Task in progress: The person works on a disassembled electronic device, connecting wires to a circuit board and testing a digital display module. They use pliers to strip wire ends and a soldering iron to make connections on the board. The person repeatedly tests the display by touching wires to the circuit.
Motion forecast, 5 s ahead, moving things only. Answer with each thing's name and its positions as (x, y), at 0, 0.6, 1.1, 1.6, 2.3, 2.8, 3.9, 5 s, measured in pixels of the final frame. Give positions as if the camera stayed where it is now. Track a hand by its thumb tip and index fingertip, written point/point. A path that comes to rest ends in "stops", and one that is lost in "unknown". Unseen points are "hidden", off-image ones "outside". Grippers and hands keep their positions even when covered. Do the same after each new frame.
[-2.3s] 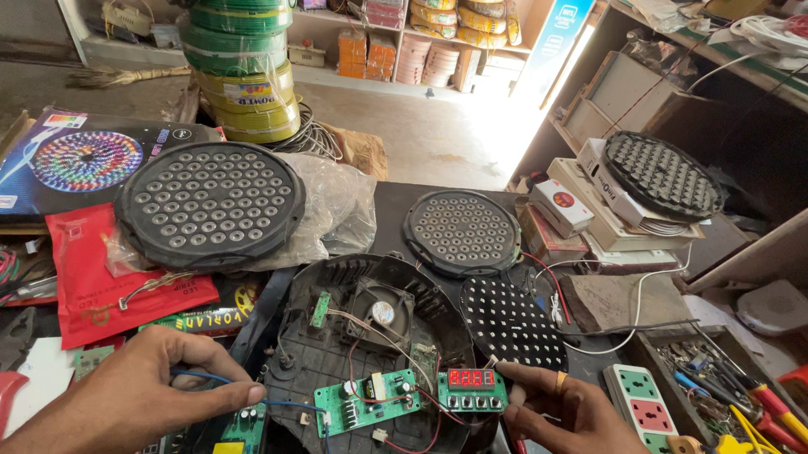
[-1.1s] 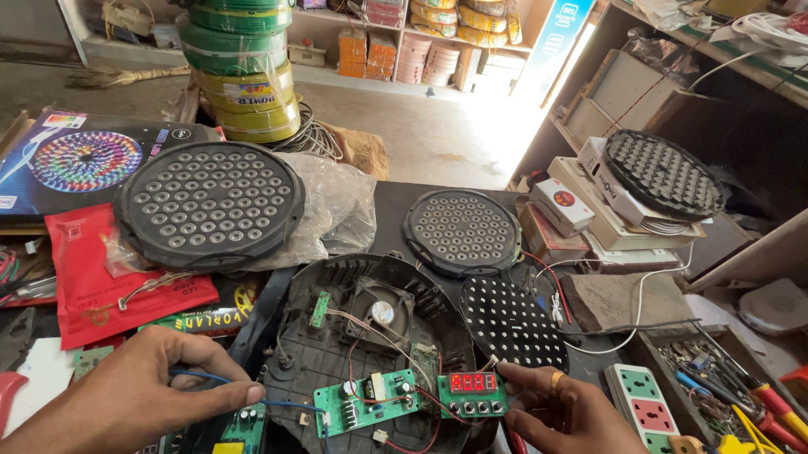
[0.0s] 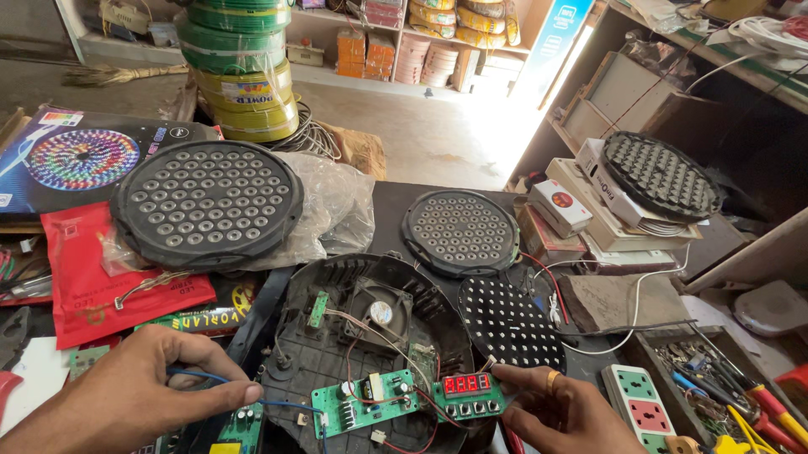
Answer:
right hand: (507, 410)/(496, 372) (494, 419)/(494, 380) (494, 419)/(495, 374) (501, 426)/(495, 397) (494, 413)/(499, 390) (493, 417)/(495, 391) stops

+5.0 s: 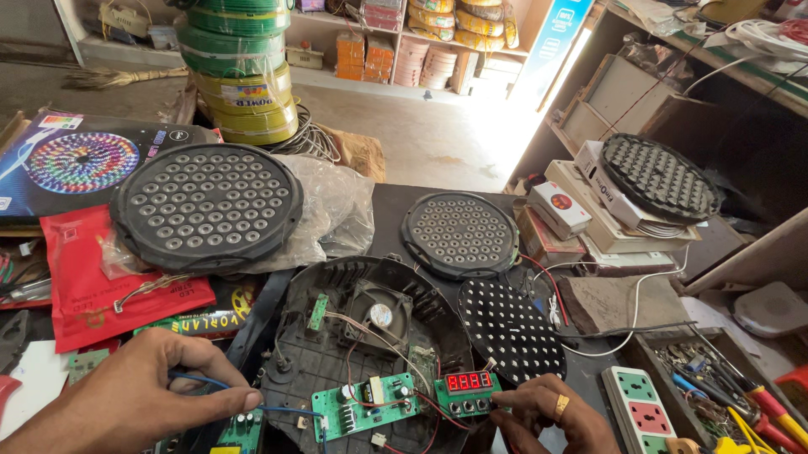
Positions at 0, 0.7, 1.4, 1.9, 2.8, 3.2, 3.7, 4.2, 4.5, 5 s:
right hand: (496, 421)/(496, 396) (496, 421)/(496, 398) (495, 421)/(496, 397) (493, 420)/(491, 387) (491, 419)/(485, 393) (489, 426)/(488, 401) (483, 420)/(483, 394) (476, 419)/(484, 392) (478, 422)/(483, 391) (485, 421)/(482, 395)

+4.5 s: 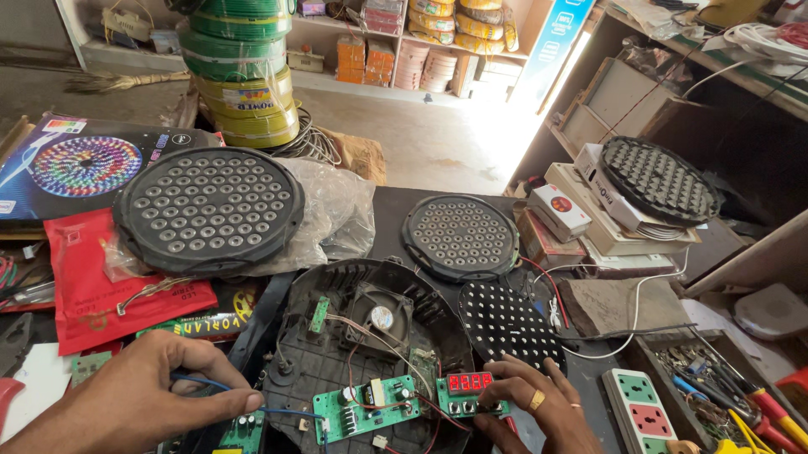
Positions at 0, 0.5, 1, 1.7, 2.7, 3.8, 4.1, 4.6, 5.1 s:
blue wire: (229, 388) (226, 388) (230, 388) (228, 389) (239, 384) (235, 387) (238, 387) (248, 386) (266, 380)
left hand: (251, 406)/(235, 411) (250, 405)/(224, 410) (252, 406)/(236, 415) (257, 404)/(236, 414) (263, 406)/(244, 408) (259, 411)/(241, 411) (260, 410)/(246, 410) (278, 415)/(262, 403) (303, 423)/(285, 402)
right hand: (478, 423)/(483, 392) (485, 421)/(482, 396) (484, 411)/(477, 387) (466, 420)/(466, 400) (506, 396)/(515, 354) (520, 385)/(528, 345) stops

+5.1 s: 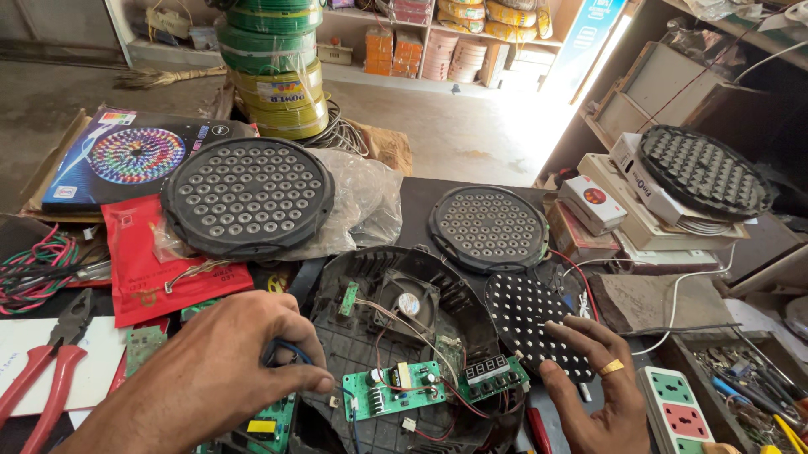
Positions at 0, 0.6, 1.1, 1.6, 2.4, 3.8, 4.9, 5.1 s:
blue wire: (300, 352) (306, 351) (308, 351) (312, 352) (329, 359) stops
right hand: (547, 368)/(556, 330) (549, 366)/(557, 327) (549, 367)/(559, 327) (549, 366)/(557, 327) (539, 370)/(538, 337) (504, 403)/(506, 338) (520, 403)/(515, 372) (518, 405)/(515, 374)

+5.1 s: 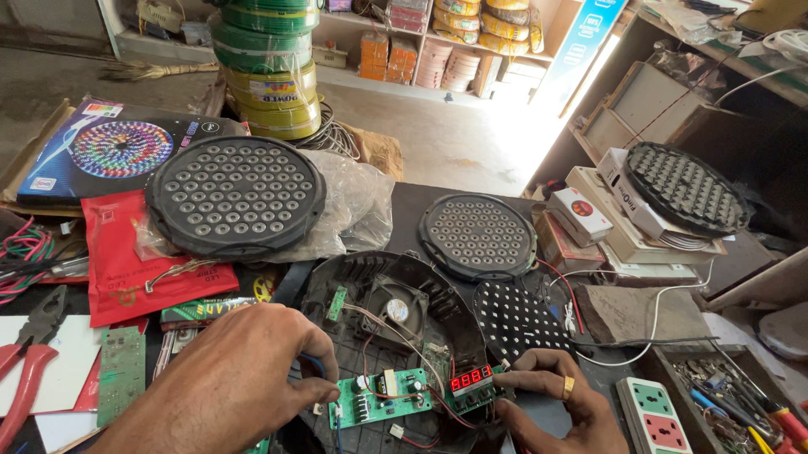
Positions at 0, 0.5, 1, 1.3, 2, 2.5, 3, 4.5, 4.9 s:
right hand: (504, 414)/(502, 382) (496, 410)/(499, 375) (497, 409)/(501, 376) (497, 410)/(502, 376) (495, 412)/(496, 375) (492, 414)/(491, 377) stops

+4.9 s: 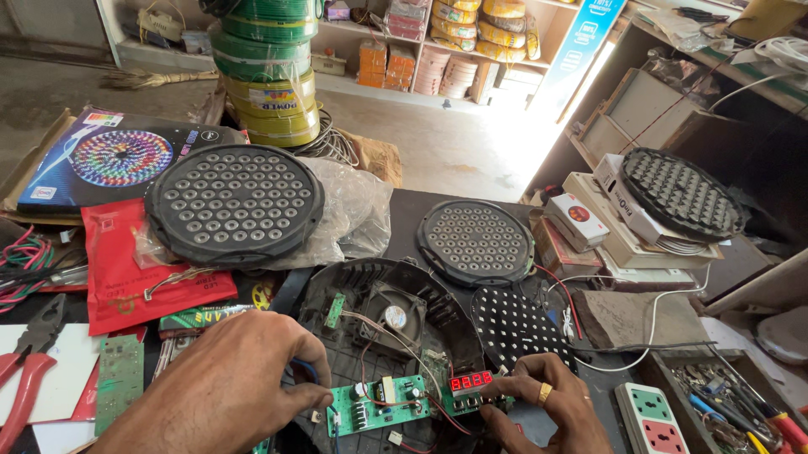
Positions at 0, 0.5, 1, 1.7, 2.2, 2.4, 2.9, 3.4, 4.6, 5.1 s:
right hand: (486, 415)/(492, 382) (477, 422)/(476, 387) (475, 425)/(474, 390) (473, 422)/(472, 389) (463, 425)/(462, 398) (458, 422)/(459, 394) (462, 421)/(463, 397) (466, 422)/(459, 388) (464, 422)/(461, 394) (459, 421)/(459, 387)

